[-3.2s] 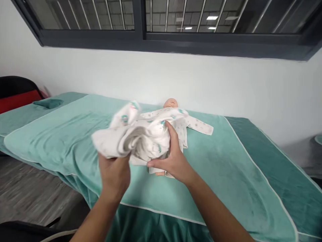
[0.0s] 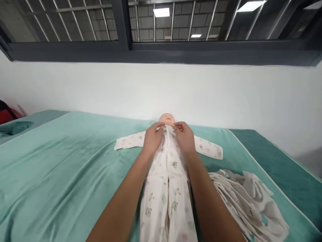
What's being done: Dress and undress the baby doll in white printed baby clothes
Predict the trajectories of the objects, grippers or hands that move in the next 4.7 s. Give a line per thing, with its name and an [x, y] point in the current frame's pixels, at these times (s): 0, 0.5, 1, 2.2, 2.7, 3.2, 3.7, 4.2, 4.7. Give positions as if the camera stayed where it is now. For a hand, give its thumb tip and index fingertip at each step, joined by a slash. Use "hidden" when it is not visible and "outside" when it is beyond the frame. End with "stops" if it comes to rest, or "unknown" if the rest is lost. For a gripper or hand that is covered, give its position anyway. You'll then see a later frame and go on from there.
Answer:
left hand: [163, 127]/[167, 125] [164, 129]/[170, 127] [164, 131]/[170, 129] [168, 138]/[173, 136] [168, 139]/[171, 137] [169, 147]/[168, 150] [168, 149]/[166, 151] [164, 150]/[166, 151] [165, 148]/[168, 150]
right hand: [176, 128]/[173, 126] [172, 132]/[169, 128] [173, 133]/[169, 127] [178, 141]/[170, 131] [177, 140]/[173, 139] [177, 137]/[175, 136] [171, 137]/[170, 146] stops

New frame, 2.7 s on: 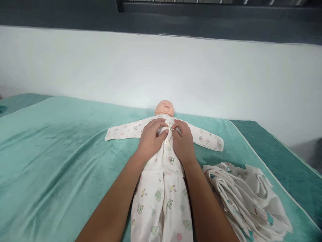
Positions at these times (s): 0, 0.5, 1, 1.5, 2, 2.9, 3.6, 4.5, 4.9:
white printed baby shirt: [165, 147] [166, 147] [164, 148] [164, 148] [164, 148] [164, 147] [137, 142] [138, 148] [137, 153]
left hand: [166, 130]/[169, 127] [167, 139]/[166, 142] [166, 140]/[163, 143] [162, 142]/[164, 142] [162, 140]/[165, 142] [158, 135]/[158, 134] [123, 127]/[125, 121] [135, 124]/[142, 117] [142, 128]/[149, 118]
right hand: [176, 131]/[172, 130] [177, 127]/[174, 126] [170, 127]/[169, 138] [170, 127]/[169, 137] [168, 128]/[167, 139] [163, 133]/[169, 130] [196, 133]/[195, 125] [196, 129]/[187, 123] [179, 131]/[175, 123]

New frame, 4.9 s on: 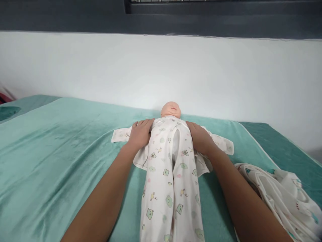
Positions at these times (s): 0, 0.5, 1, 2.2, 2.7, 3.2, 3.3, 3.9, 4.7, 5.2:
white printed baby shirt: [142, 155] [141, 152] [142, 149] [147, 149] [144, 146] [142, 148] [143, 148] [200, 150] [196, 151] [194, 151]
baby doll: [171, 157] [171, 157] [171, 157] [182, 157] [177, 156] [173, 157] [173, 157] [173, 157] [163, 152] [158, 151]
left hand: [149, 130]/[155, 120] [142, 132]/[145, 121] [138, 126]/[139, 122] [136, 130]/[139, 121] [136, 128]/[137, 126] [137, 130]/[134, 123] [137, 131]/[135, 122] [195, 134]/[192, 135] [182, 126]/[186, 124] [178, 123]/[181, 121]
right hand: [187, 133]/[183, 125] [196, 132]/[190, 120] [145, 126]/[145, 125] [149, 125]/[152, 124] [152, 120]/[149, 115] [208, 133]/[203, 125] [207, 132]/[202, 125] [205, 130]/[201, 127] [209, 133]/[206, 128] [209, 132]/[209, 127]

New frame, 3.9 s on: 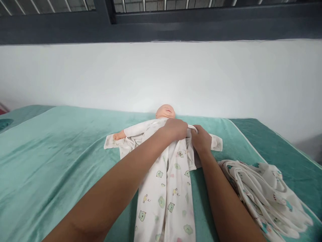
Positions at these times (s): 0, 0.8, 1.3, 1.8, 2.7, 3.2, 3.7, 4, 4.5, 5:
white printed baby shirt: [191, 149] [189, 150] [186, 150] [188, 151] [184, 153] [199, 151] stops
white printed baby pants: [166, 188] [166, 188] [166, 188] [166, 188] [166, 188] [148, 180] [150, 191] [150, 197] [151, 203] [150, 205]
baby doll: [166, 158] [156, 153] [151, 153] [153, 155] stops
left hand: [184, 134]/[182, 135] [171, 127]/[177, 125] [168, 124]/[171, 122] [173, 130]/[176, 128] [148, 128]/[149, 122] [146, 128]/[144, 126] [148, 128]/[142, 133] [142, 129]/[139, 137] [138, 154]/[134, 151] [139, 149]/[131, 155]
right hand: [194, 129]/[191, 127] [199, 132]/[196, 127] [198, 131]/[198, 126] [197, 130]/[199, 126] [183, 126]/[181, 128] [164, 129]/[163, 126] [161, 132]/[168, 134] [163, 134]/[171, 140] [167, 139]/[176, 144] [167, 143]/[172, 145]

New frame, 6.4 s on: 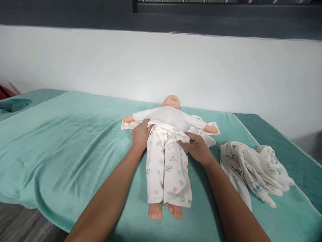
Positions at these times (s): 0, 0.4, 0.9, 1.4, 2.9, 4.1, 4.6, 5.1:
white printed baby pants: [168, 165] [169, 160] [169, 161] [170, 161] [169, 162] [168, 167] [166, 168] [167, 172]
left hand: [151, 124]/[150, 125] [153, 125]/[152, 123] [153, 125]/[151, 117] [154, 126]/[154, 117] [154, 125]/[158, 118] [151, 142]/[149, 142] [153, 154]/[147, 157] [162, 212]/[163, 165]
right hand: [177, 140]/[184, 144] [181, 135]/[184, 136] [186, 123]/[181, 118] [183, 115]/[182, 116] [179, 131]/[181, 123] [182, 147]/[186, 151] [175, 163]/[185, 168] [171, 214]/[175, 173]

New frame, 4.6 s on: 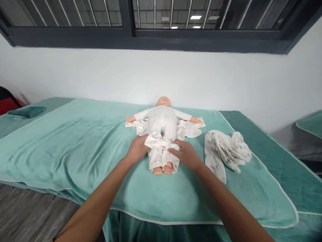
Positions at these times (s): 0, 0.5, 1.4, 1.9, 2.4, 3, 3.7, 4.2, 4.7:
white printed baby pants: [163, 151] [164, 156] [171, 169] [169, 183] [158, 145] [165, 142] [166, 149] [155, 129] [138, 160]
left hand: [153, 141]/[148, 144] [160, 181]/[160, 148] [164, 168]/[162, 156] [162, 174]/[163, 166] [151, 104]/[168, 128] [162, 76]/[158, 87] [153, 100]/[138, 100] [170, 102]/[166, 97] [140, 134]/[137, 124]
right hand: [169, 147]/[176, 150] [167, 180]/[169, 153] [168, 173]/[168, 168] [172, 174]/[172, 174] [165, 108]/[170, 118] [168, 63]/[168, 55] [189, 92]/[191, 91] [162, 45]/[165, 69] [161, 112]/[163, 107]

